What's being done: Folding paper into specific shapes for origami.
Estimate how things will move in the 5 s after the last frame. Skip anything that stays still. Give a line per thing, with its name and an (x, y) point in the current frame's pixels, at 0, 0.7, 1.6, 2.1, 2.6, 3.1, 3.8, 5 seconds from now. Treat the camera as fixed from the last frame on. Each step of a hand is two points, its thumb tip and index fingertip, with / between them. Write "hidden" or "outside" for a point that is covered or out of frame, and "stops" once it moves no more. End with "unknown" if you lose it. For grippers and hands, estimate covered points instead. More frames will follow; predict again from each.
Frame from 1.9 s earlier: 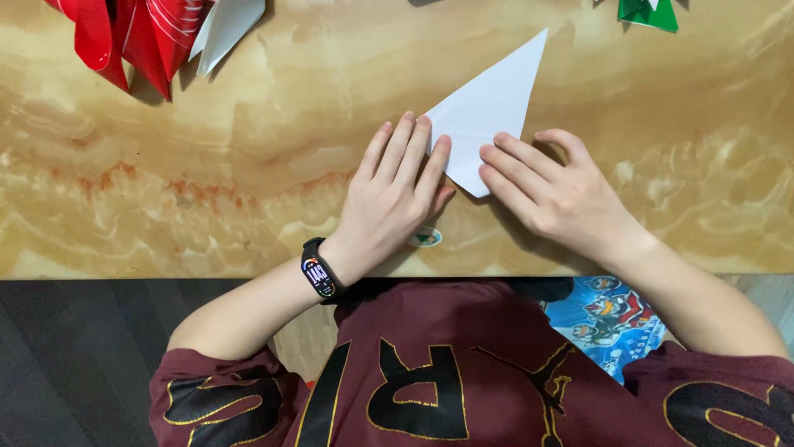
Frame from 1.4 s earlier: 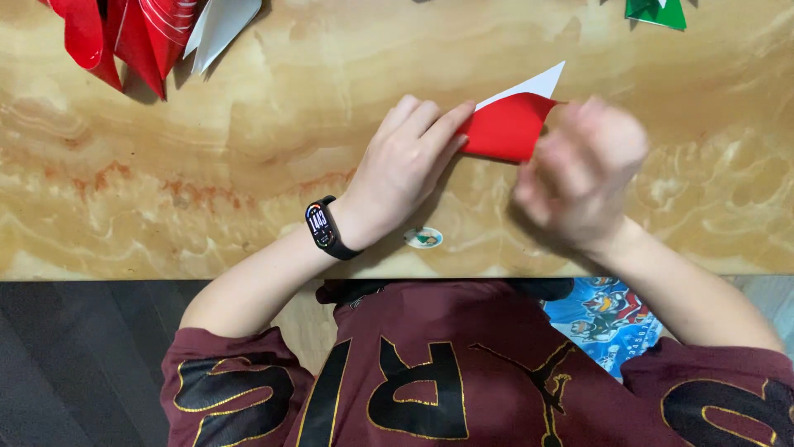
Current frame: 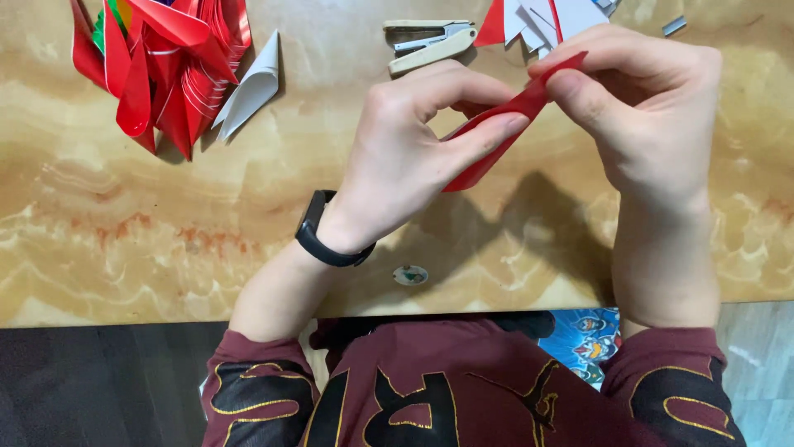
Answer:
red and white origami paper: (515, 117) (521, 112) (519, 113) (518, 112) (506, 132) (492, 149) (444, 108) (464, 127)
left hand: (511, 125)/(513, 105) (516, 126)/(515, 108) (513, 126)/(509, 113) (515, 125)/(512, 110) (513, 120)/(509, 111) (514, 129)/(514, 84) (404, 25)/(411, 21) (450, 181)/(453, 152)
right hand: (554, 85)/(549, 66) (556, 86)/(552, 81) (569, 83)/(570, 65) (570, 81)/(573, 65) (547, 96)/(555, 86) (528, 108)/(535, 101) (502, 138)/(509, 137) (468, 172)/(478, 148)

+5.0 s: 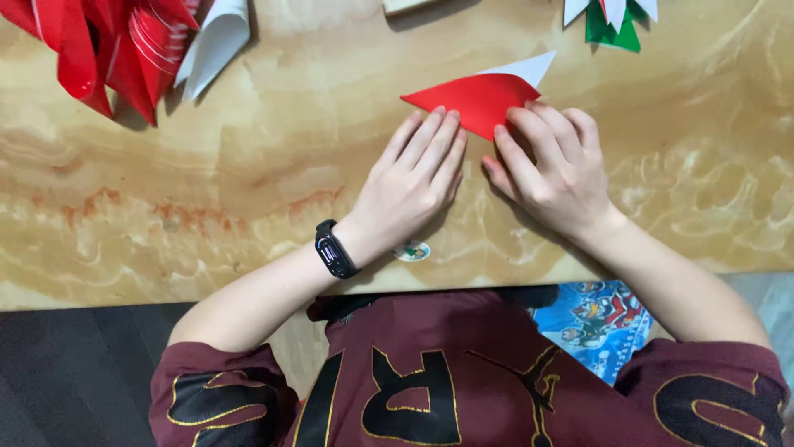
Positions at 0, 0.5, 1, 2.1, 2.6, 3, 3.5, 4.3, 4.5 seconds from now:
red and white origami paper: (481, 97) (484, 110) (488, 109) (488, 108) (488, 109) (489, 112) (486, 105) (490, 102) (491, 100)
left hand: (462, 162)/(466, 128) (461, 168)/(464, 130) (460, 160)/(464, 118) (461, 122)/(467, 111) (461, 123)/(470, 106) (461, 123)/(471, 110) (460, 122)/(470, 106) (458, 121)/(467, 108) (467, 134)/(465, 105)
right hand: (484, 152)/(497, 124) (492, 144)/(506, 101) (496, 151)/(491, 132) (512, 104)/(516, 98) (509, 89)/(522, 84) (509, 87)/(523, 85) (490, 123)/(492, 92) (491, 142)/(484, 101) (489, 144)/(482, 98)

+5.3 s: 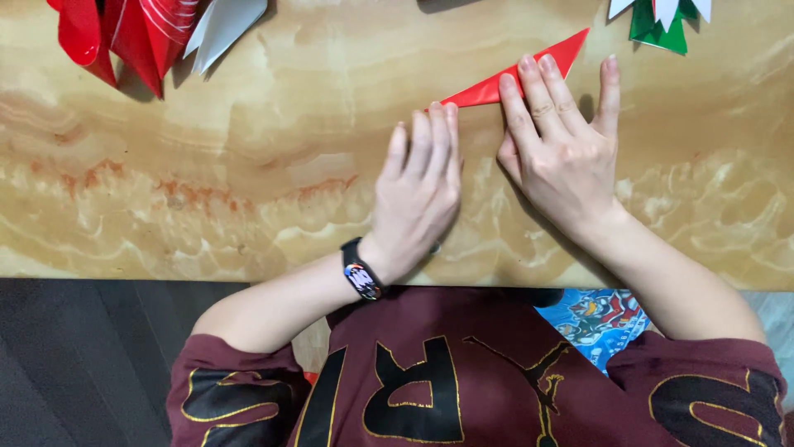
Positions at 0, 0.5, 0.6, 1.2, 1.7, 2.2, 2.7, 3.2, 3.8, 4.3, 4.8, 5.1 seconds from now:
red and white origami paper: (511, 79) (506, 79) (509, 81) (514, 56) (600, 93) (635, 69) (628, 30) (638, 11) (653, 24) (658, 28) (660, 33) (658, 40)
left hand: (453, 161)/(447, 104) (504, 159)/(486, 94) (500, 161)/(483, 93) (484, 78)/outside (634, 74)/(647, 66) (639, 85)/(658, 62) (629, 40)/(633, 28) (624, 27)/(624, 22) (641, 47)/(648, 35) (644, 57)/(647, 37) (628, 68)/(636, 53) (633, 70)/(633, 61)
right hand: (508, 126)/(507, 72) (505, 133)/(516, 77) (516, 136)/(531, 82) (556, 64)/(563, 62) (689, 46)/outside (666, 56)/(678, 25) (679, 15)/outside outside outside outside outside outside

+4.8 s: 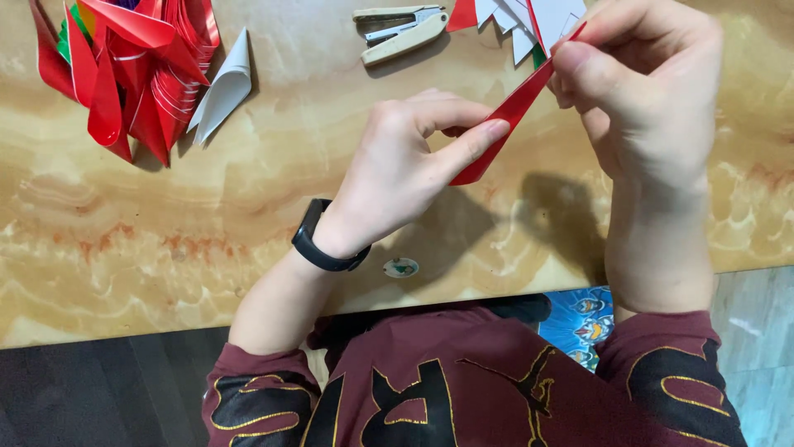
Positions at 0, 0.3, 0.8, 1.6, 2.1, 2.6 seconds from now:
red and white origami paper: (516, 107) (515, 113) (498, 106) (514, 138) (592, 79) (499, 73)
left hand: (493, 136)/(499, 124) (495, 137)/(500, 129) (520, 117)/(521, 88) (513, 159)/(515, 145) (504, 206)/(506, 206) (494, 91)/(495, 82)
right hand: (567, 59)/(575, 47) (569, 67)/(583, 61) (554, 70)/(574, 65) (572, 67)/(585, 57) (710, 14)/(702, 23) (539, 18)/(564, 6)

